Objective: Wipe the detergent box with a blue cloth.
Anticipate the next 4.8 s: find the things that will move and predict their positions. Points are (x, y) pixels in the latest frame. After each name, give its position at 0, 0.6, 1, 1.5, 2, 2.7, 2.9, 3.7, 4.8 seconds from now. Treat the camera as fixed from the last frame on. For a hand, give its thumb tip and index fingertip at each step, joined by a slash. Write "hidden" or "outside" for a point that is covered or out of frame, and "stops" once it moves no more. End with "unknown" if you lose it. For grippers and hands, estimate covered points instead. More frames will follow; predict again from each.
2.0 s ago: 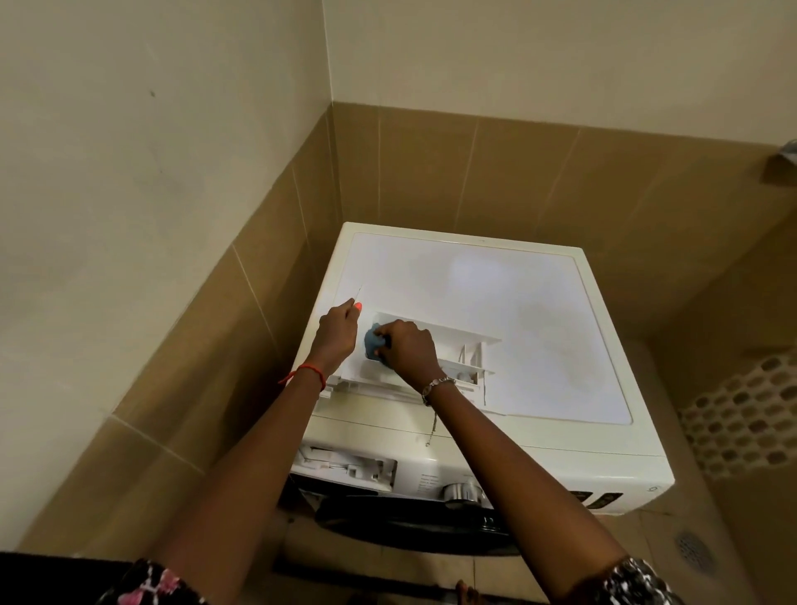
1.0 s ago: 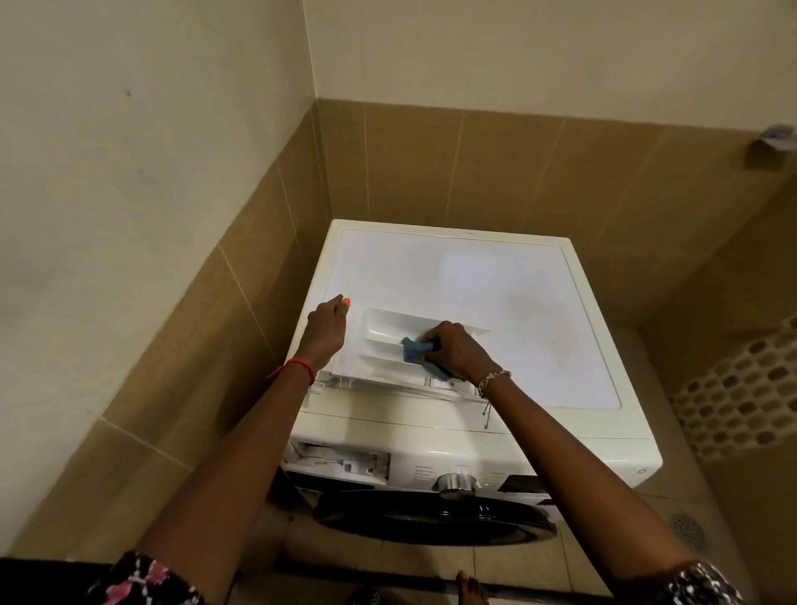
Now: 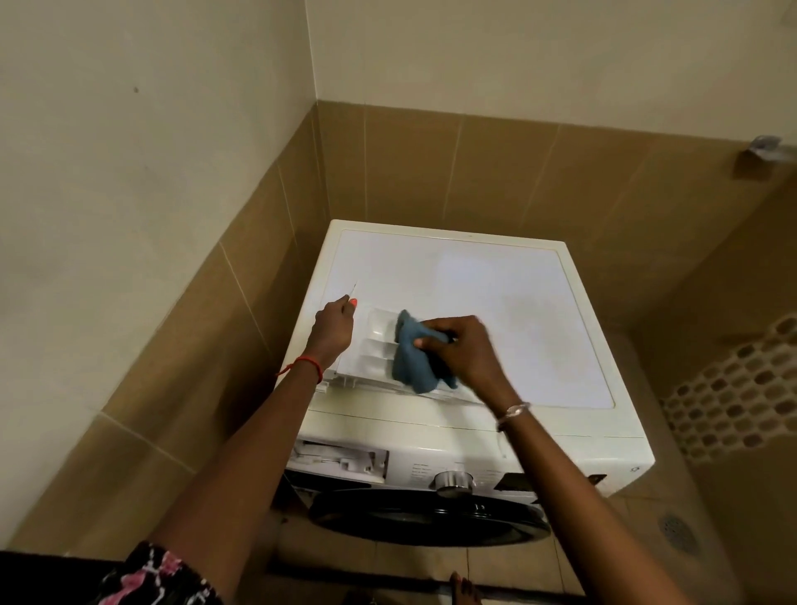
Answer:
white detergent drawer: (394, 353) (407, 353) (409, 352) (409, 353) (406, 354) (406, 355) (407, 354) (407, 355) (422, 332)
blue cloth: (416, 355) (366, 357) (437, 376) (401, 372) (360, 367) (490, 401) (528, 367) (470, 360) (512, 365)
left hand: (354, 299)/(352, 297) (354, 300)/(354, 300) (353, 299)/(361, 313) (356, 300)/(357, 300) (352, 298)/(357, 306) (352, 299)/(360, 310) (352, 299)/(357, 305) (351, 298)/(357, 316) (351, 353)/(358, 299)
right hand: (420, 343)/(415, 333) (372, 359)/(380, 354) (444, 374)/(445, 367) (406, 362)/(404, 368) (377, 391)/(371, 369) (492, 391)/(493, 369) (557, 353)/(532, 344) (481, 370)/(470, 347) (511, 355)/(505, 362)

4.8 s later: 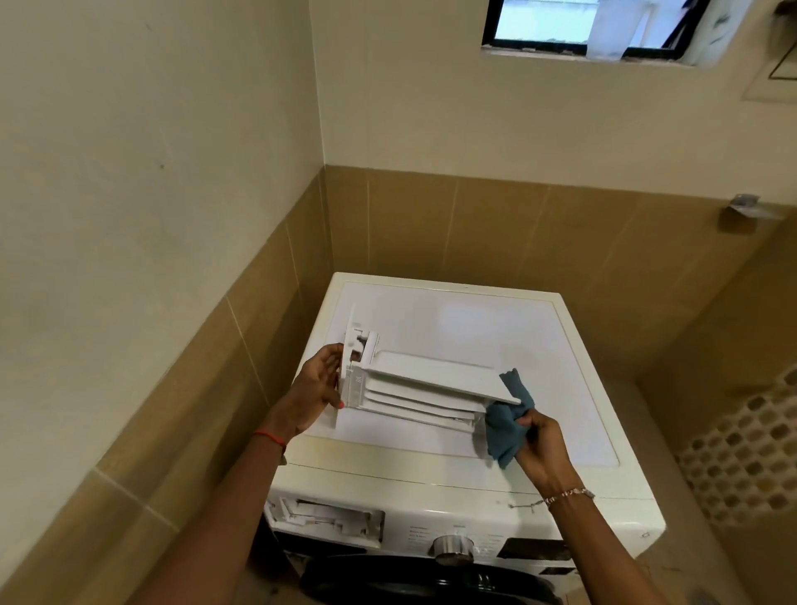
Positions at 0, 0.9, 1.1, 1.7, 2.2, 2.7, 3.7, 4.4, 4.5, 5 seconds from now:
white detergent drawer: (417, 385) (416, 392) (417, 392) (414, 392) (415, 388) (419, 378) (392, 410) (400, 410) (402, 409) (409, 411)
blue cloth: (508, 419) (366, 350) (372, 321) (394, 350) (492, 361) (508, 383) (395, 352) (411, 401) (435, 379) (395, 382)
left hand: (346, 406)/(355, 352) (349, 337)/(364, 338) (350, 335)/(364, 337) (349, 334)/(362, 347) (347, 335)/(360, 342) (352, 369)/(360, 349) (327, 358)/(341, 356) (345, 368)/(335, 350) stops
right hand: (506, 409)/(501, 416) (372, 351)/(367, 336) (378, 323)/(382, 308) (406, 360)/(400, 347) (501, 361)/(483, 367) (517, 385)/(506, 379) (393, 327)/(385, 334) (424, 397)/(407, 385) (445, 381)/(429, 372) (386, 423)/(382, 402)

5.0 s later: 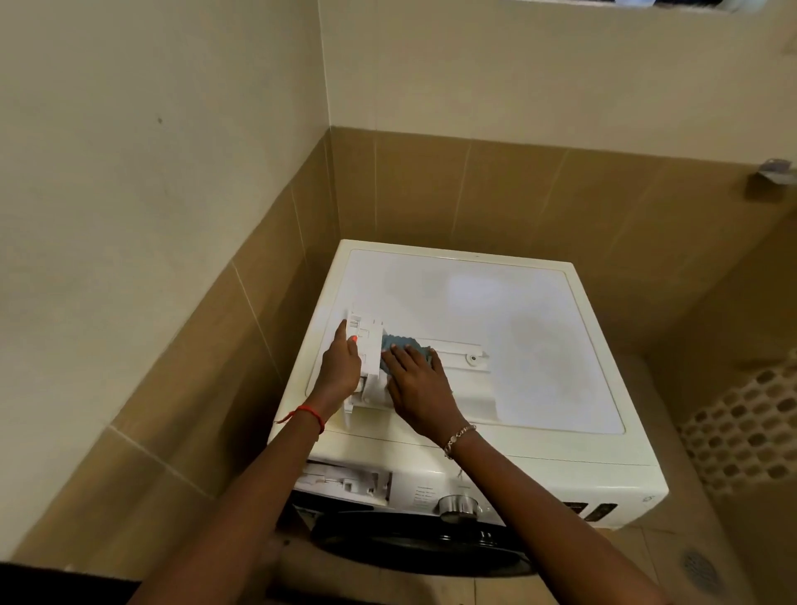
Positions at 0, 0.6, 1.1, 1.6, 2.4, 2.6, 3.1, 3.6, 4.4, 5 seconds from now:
white detergent drawer: (417, 377) (414, 375) (418, 375) (410, 374) (425, 372) (427, 372) (419, 372) (425, 364) (422, 370) (400, 334)
blue cloth: (403, 348) (458, 356) (440, 301) (426, 339) (464, 272) (381, 316) (458, 342) (495, 312) (413, 328) (454, 309)
left hand: (355, 337)/(344, 315) (352, 337)/(344, 315) (353, 336)/(345, 314) (346, 340)/(340, 320) (355, 360)/(343, 323) (355, 367)/(340, 330) (356, 366)/(342, 324) (357, 345)/(344, 314) (357, 371)/(346, 334) (337, 339)/(332, 302)
right hand: (394, 388)/(390, 368) (466, 374)/(460, 354) (449, 309)/(440, 304) (440, 344)/(427, 338) (475, 263)/(460, 267) (395, 311)/(388, 310) (466, 329)/(463, 330) (515, 307)/(506, 316) (425, 316)/(412, 314) (477, 299)/(458, 284)

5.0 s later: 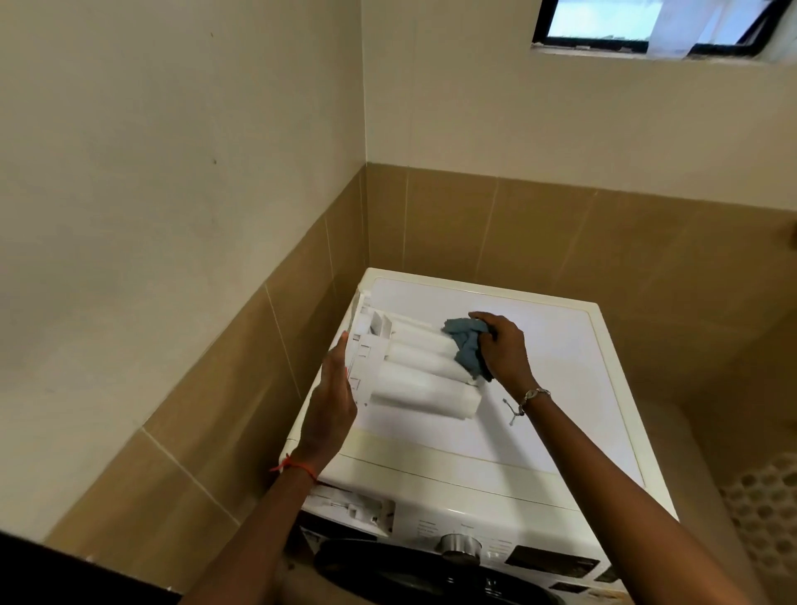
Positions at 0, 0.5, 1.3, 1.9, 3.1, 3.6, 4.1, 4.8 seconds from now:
white detergent drawer: (411, 364) (402, 320) (410, 363) (401, 378) stops
blue cloth: (467, 343) (460, 329) (478, 425) (486, 448) (368, 388) (368, 417) (398, 427) (476, 437)
left hand: (350, 365)/(348, 330) (385, 356)/(401, 320) (399, 402)/(355, 323) (366, 417)/(358, 378) (349, 336)/(365, 373) (383, 377)/(371, 390) stops
right hand: (490, 335)/(472, 319) (465, 270)/(446, 299) (457, 393)/(449, 379) (490, 441)/(482, 431) (366, 421)/(344, 384) (380, 449)/(349, 427) (416, 450)/(378, 433) (487, 464)/(460, 450)

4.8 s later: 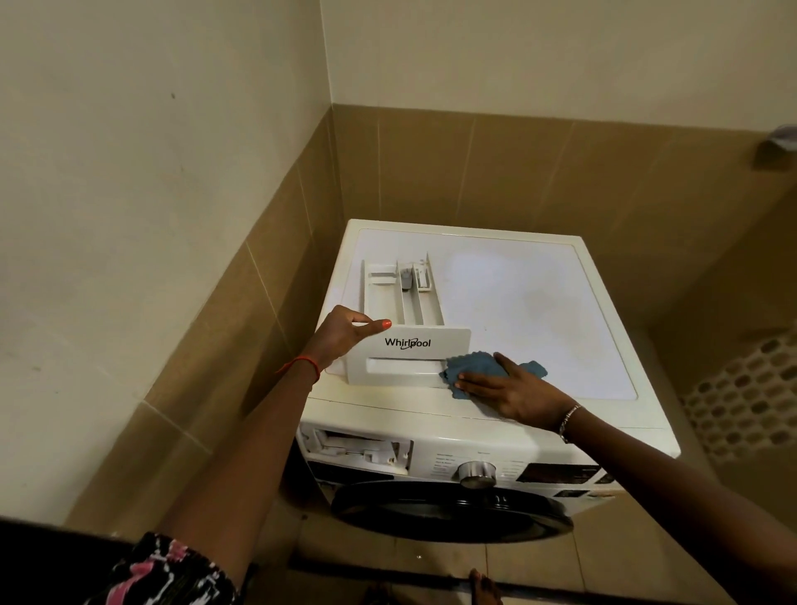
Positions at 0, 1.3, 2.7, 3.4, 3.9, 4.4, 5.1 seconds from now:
blue cloth: (484, 372) (461, 342) (387, 376) (425, 382) (484, 422) (481, 368) (460, 332)
left hand: (389, 323)/(383, 335) (392, 316)/(365, 337) (390, 316)/(375, 340) (389, 317)/(369, 344) (387, 316)/(379, 340) (445, 299)/(452, 322) (429, 329)/(433, 310)
right hand: (496, 396)/(470, 386) (489, 359)/(443, 343) (392, 406)/(383, 368) (435, 422)/(426, 375) (493, 409)/(471, 399) (476, 352)/(453, 356) (491, 321)/(487, 328)

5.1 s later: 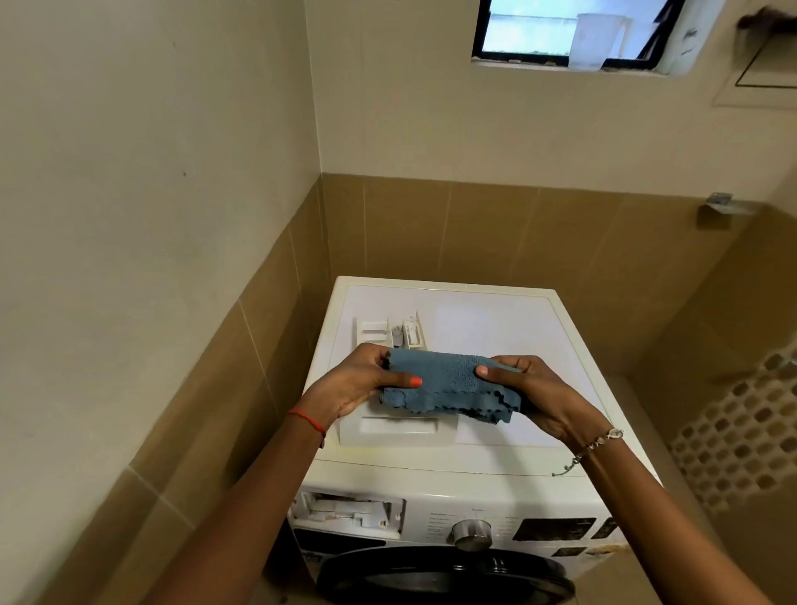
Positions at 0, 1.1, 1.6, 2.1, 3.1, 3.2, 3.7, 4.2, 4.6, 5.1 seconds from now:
blue cloth: (448, 384) (433, 347) (435, 338) (452, 351) outside outside hidden hidden hidden hidden
left hand: (419, 381)/(422, 363) (391, 343)/(398, 339) (391, 320)/(397, 320) (423, 354)/(424, 316) outside outside unknown
right hand: (477, 372)/(474, 379) (481, 350)/(471, 338) (480, 331)/(478, 336) (488, 366)/(490, 331) outside outside unknown

